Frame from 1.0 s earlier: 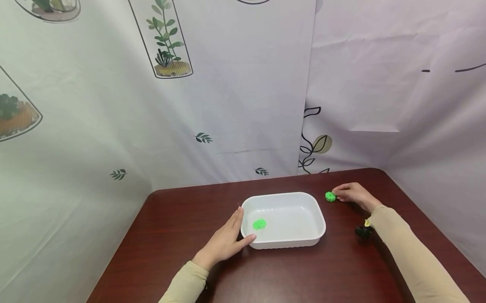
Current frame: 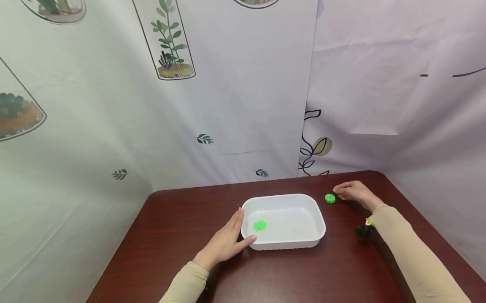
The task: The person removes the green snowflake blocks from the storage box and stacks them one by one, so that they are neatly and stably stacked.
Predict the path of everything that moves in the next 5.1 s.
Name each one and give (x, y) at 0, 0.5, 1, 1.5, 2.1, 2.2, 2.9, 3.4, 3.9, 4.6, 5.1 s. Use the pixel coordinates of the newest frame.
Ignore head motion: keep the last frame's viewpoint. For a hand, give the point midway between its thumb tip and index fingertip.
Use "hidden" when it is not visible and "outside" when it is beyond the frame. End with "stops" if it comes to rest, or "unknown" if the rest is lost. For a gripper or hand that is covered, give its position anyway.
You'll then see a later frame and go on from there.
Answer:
green snowflake block: (262, 225) (262, 225) (262, 225) (262, 225) (262, 225) (262, 225) (261, 228) (264, 227) (273, 222) (281, 208) (293, 192)
right hand: (333, 192) (314, 177) (280, 189) (265, 212) (260, 224) (257, 225) (252, 233) (256, 232) (265, 226) (277, 208) (290, 192)

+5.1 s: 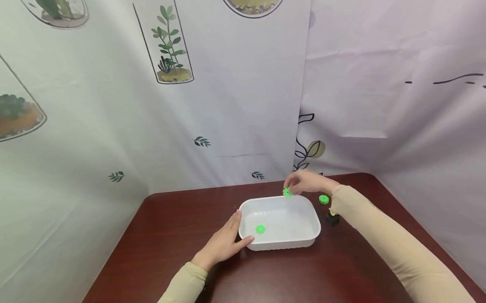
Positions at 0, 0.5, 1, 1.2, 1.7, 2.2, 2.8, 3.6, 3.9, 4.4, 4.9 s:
green snowflake block: (288, 192) (303, 174) (311, 173) (316, 173) (324, 185) (323, 194) stops
right hand: (285, 192) (303, 173) (312, 172) (317, 173) (327, 184) (325, 192) (326, 195) (326, 195) (328, 193) (330, 199) (329, 199)

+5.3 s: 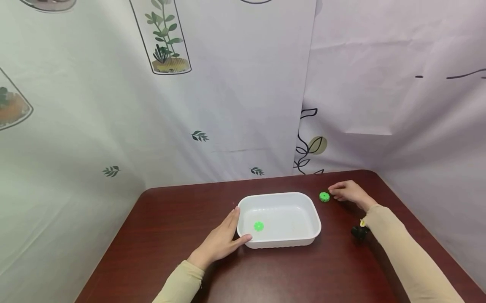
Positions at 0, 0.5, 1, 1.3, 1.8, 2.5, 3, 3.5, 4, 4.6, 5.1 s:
green snowflake block: (259, 226) (259, 226) (259, 226) (259, 226) (259, 226) (256, 228) (258, 226) (263, 220) (280, 197) (305, 177) (317, 169)
right hand: (329, 193) (304, 180) (269, 203) (260, 214) (258, 227) (254, 231) (256, 231) (258, 222) (277, 198) (306, 178) (319, 170)

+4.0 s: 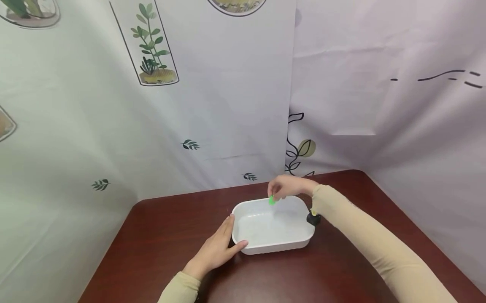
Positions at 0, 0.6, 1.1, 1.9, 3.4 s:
green snowflake block: (272, 200) (295, 179) (306, 171) (316, 178) (316, 196)
right hand: (269, 202) (296, 180) (308, 172) (320, 177) (319, 196)

